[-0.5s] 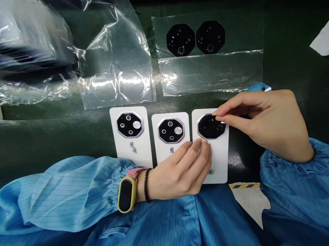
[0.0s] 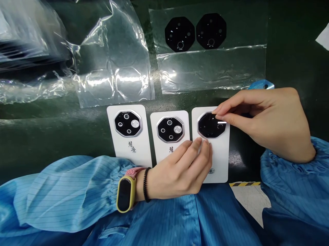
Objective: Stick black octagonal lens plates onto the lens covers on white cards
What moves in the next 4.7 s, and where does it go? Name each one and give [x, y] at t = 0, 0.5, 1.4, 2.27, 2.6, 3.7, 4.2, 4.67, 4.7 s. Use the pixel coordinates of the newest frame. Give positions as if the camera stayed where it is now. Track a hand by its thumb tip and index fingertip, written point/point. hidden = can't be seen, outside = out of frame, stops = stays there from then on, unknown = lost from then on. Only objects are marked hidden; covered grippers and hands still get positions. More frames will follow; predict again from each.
black octagonal lens plate: [212, 125] [212, 125] [209, 122] [208, 121] [206, 122] [220, 130] hidden hidden hidden
white card with lens cover: [213, 146] [213, 146] [213, 146] [213, 146] [213, 146] [213, 146] [228, 169] [231, 202] [231, 204]
left hand: [209, 161]/[211, 147] [209, 162]/[210, 148] [206, 159]/[208, 147] [207, 160]/[209, 148] [206, 158]/[208, 147] [204, 165]/[218, 156] unknown
right hand: [217, 111]/[215, 119] [219, 111]/[214, 121] [227, 112]/[213, 124] [216, 117]/[210, 122] [210, 125]/[201, 121] [235, 110]/[222, 102] unknown

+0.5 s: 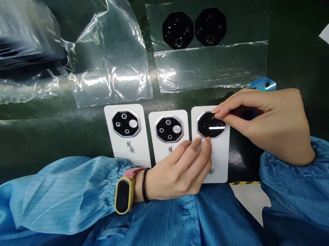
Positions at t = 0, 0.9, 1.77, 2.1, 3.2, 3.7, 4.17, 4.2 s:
black octagonal lens plate: [211, 125] [209, 122] [207, 121] [205, 122] [219, 130] hidden hidden hidden
white card with lens cover: [213, 146] [213, 146] [213, 146] [213, 146] [213, 146] [228, 171] [231, 206] [231, 208]
left hand: [208, 162]/[210, 148] [205, 159]/[208, 147] [207, 160]/[208, 148] [205, 158]/[207, 147] [203, 165]/[218, 156] unknown
right hand: [218, 110]/[213, 120] [227, 111]/[213, 124] [215, 116]/[209, 121] [210, 124]/[200, 120] [235, 109]/[222, 101] unknown

